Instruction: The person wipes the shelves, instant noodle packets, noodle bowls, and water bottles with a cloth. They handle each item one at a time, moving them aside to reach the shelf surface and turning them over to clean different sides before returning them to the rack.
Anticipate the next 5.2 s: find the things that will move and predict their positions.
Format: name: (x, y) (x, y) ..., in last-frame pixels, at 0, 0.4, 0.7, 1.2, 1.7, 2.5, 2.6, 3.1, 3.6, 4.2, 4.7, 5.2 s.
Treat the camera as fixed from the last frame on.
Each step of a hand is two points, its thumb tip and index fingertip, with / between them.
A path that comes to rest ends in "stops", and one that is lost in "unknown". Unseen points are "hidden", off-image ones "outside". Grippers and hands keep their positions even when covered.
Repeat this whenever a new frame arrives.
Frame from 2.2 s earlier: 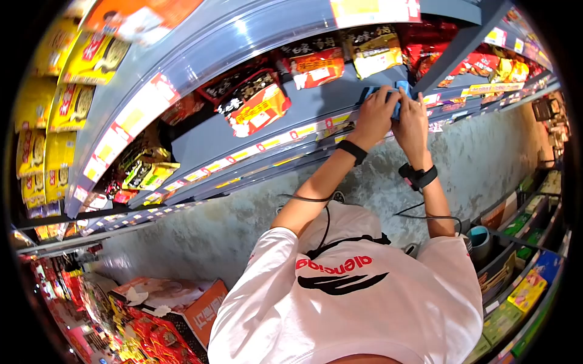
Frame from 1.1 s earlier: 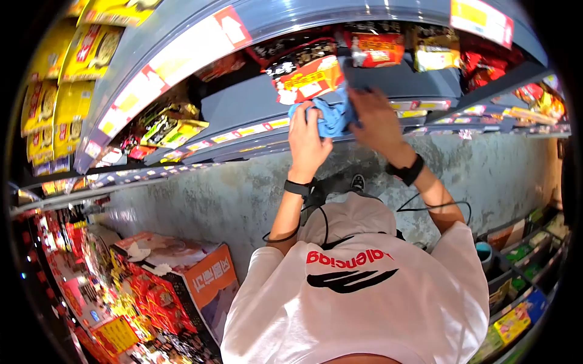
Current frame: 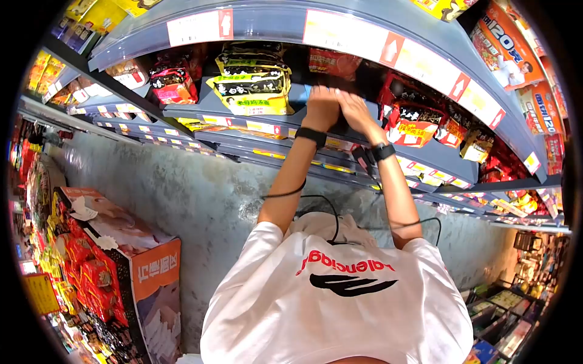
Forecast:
blue cleaning cloth: (335, 93) (328, 114) (330, 98) (346, 101) (345, 118) (345, 104) (349, 107) (349, 106) (346, 105) (347, 108) (339, 104) (332, 113)
left hand: (335, 100)/(333, 89) (332, 130)/(332, 106) (335, 109)/(341, 93) (353, 109)/(357, 94) (350, 133)/(353, 111) (341, 112)/(348, 93) (342, 119)/(349, 100) (344, 121)/(348, 105) (337, 115)/(344, 96) (331, 122)/(340, 103) (330, 107)/(332, 88) (334, 131)/(332, 107)
right hand: (336, 99)/(334, 87) (335, 132)/(338, 112) (335, 108)/(344, 95) (357, 105)/(364, 96) (355, 129)/(358, 114) (353, 107)/(356, 93) (354, 117)/(360, 102) (351, 123)/(357, 101) (342, 119)/(349, 97) (336, 137)/(346, 102) (325, 133)/(337, 96) (335, 135)/(334, 123)

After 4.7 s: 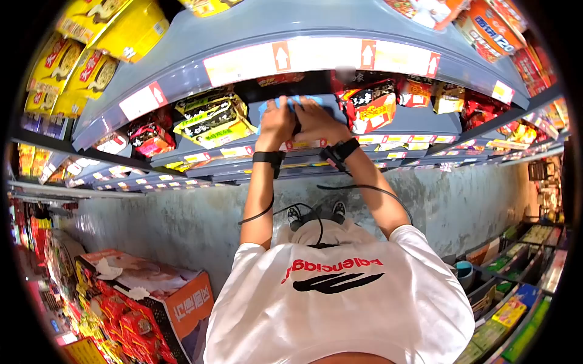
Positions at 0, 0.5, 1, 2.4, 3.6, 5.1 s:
blue cleaning cloth: (296, 107) (291, 118) (285, 122) (200, 159) (299, 145) (388, 144)
left hand: (289, 113)/(284, 95) (298, 134)/(289, 113) (289, 138)/(283, 121) (201, 170)/(192, 167) (287, 160)/(288, 152) (370, 156)/(378, 150)
right hand: (292, 138)/(292, 101) (300, 137)/(297, 126) (293, 133)/(292, 114) (208, 168)/(190, 165) (302, 161)/(291, 144) (386, 160)/(387, 143)

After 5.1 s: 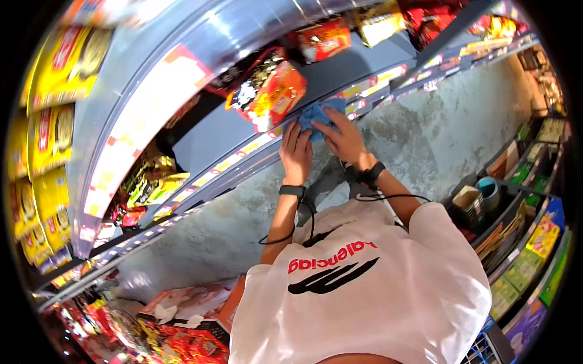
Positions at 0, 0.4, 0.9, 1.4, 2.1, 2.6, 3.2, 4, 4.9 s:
blue cleaning cloth: (319, 116) (394, 66) (358, 77) (353, 90) (350, 90) (351, 94) (342, 93) (392, 89) (405, 45)
yellow and black noodle packet: (380, 23) (380, 23) (380, 23) (380, 23) (380, 23) (380, 23) (380, 23) (380, 23) (396, 68)
left hand: (305, 138)/(309, 130) (380, 82)/(387, 72) (350, 94)/(354, 81) (346, 102)/(337, 82) (306, 112)/(305, 106) (323, 104)/(324, 97) (326, 101)/(325, 97) (378, 29)/(367, 4) (404, 94)/(399, 68)
right hand: (326, 133)/(312, 119) (393, 81)/(392, 58) (362, 88)/(359, 67) (368, 91)/(356, 70) (371, 90)/(358, 71) (376, 95)/(364, 75) (357, 94)/(352, 75) (403, 88)/(406, 74) (404, 60)/(377, 51)

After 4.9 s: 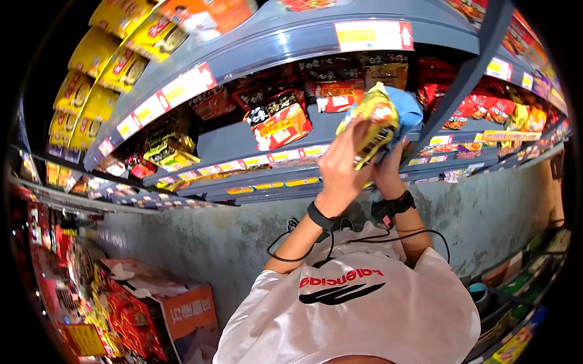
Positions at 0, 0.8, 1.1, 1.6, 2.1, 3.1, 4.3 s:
blue cleaning cloth: (401, 111) (353, 151) (352, 157) (387, 173) (421, 178) (335, 166) (346, 163)
yellow and black noodle packet: (372, 123) (321, 155) (319, 155) (370, 116) (399, 81) (369, 85) (369, 85)
left hand: (372, 146)/(362, 118) (328, 168)/(307, 124) (326, 176)/(305, 128) (372, 143)/(374, 97) (396, 91)/(416, 80) (306, 184)/(306, 176) (303, 162)/(296, 156)
right hand: (395, 125)/(375, 113) (365, 151)/(339, 137) (364, 155)/(336, 143) (394, 154)/(372, 145) (435, 174)/(424, 170) (346, 168)/(327, 157) (340, 171)/(330, 154)

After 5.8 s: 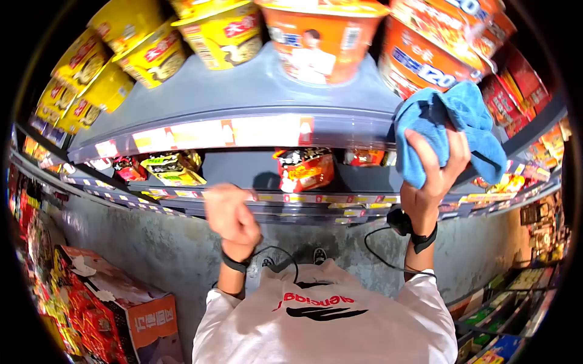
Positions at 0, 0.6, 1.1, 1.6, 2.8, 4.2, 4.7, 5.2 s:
blue cleaning cloth: (446, 132) (301, 111) (153, 122) (265, 111) (169, 143) (105, 252) (113, 260) (164, 215)
yellow instant noodle bowl: (56, 96) (56, 96) (56, 96) (56, 96) (56, 96) (98, 217) (119, 217) (141, 210)
left hand: (247, 196)/(247, 192) (161, 126)/(147, 111) (149, 142)/(126, 116) (89, 140)/(86, 135) (94, 132)/(85, 128) (116, 245)/(73, 220) (141, 247)/(95, 214) (158, 252)/(144, 222)
right hand: (406, 151)/(408, 130) (278, 126)/(291, 81) (151, 131)/(139, 101) (240, 111)/(259, 82) (159, 148)/(155, 124) (111, 252)/(90, 240) (124, 270)/(99, 253) (158, 236)/(155, 206)

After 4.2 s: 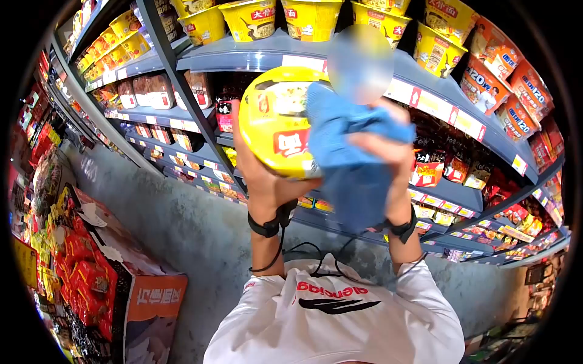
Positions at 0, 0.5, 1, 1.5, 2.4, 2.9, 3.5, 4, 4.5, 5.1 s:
blue cleaning cloth: (353, 155) (322, 177) (373, 155) hidden hidden hidden (348, 167) (352, 165) (354, 170) (341, 143)
yellow instant noodle bowl: (284, 123) (299, 140) (284, 154) (297, 152) (303, 169) (303, 157) outside outside stops
yellow instant noodle bowl: outside outside outside outside outside outside outside outside outside (307, 74)
left hand: (321, 163)/(231, 105) (318, 185)/(277, 119) (300, 205)/(287, 167) (300, 185)/(287, 161) (312, 201)/(292, 175) (274, 177)/(227, 148) outside outside outside (288, 101)/(248, 76)
right hand: (342, 162)/(358, 125) (320, 199)/(297, 161) (346, 177)/(350, 146) (347, 155)/(318, 150) (357, 160)/(328, 151) (349, 171)/(326, 144) (370, 142)/(343, 140) (378, 144)/(351, 134) (373, 148)/(359, 133) (366, 121)/(342, 99)

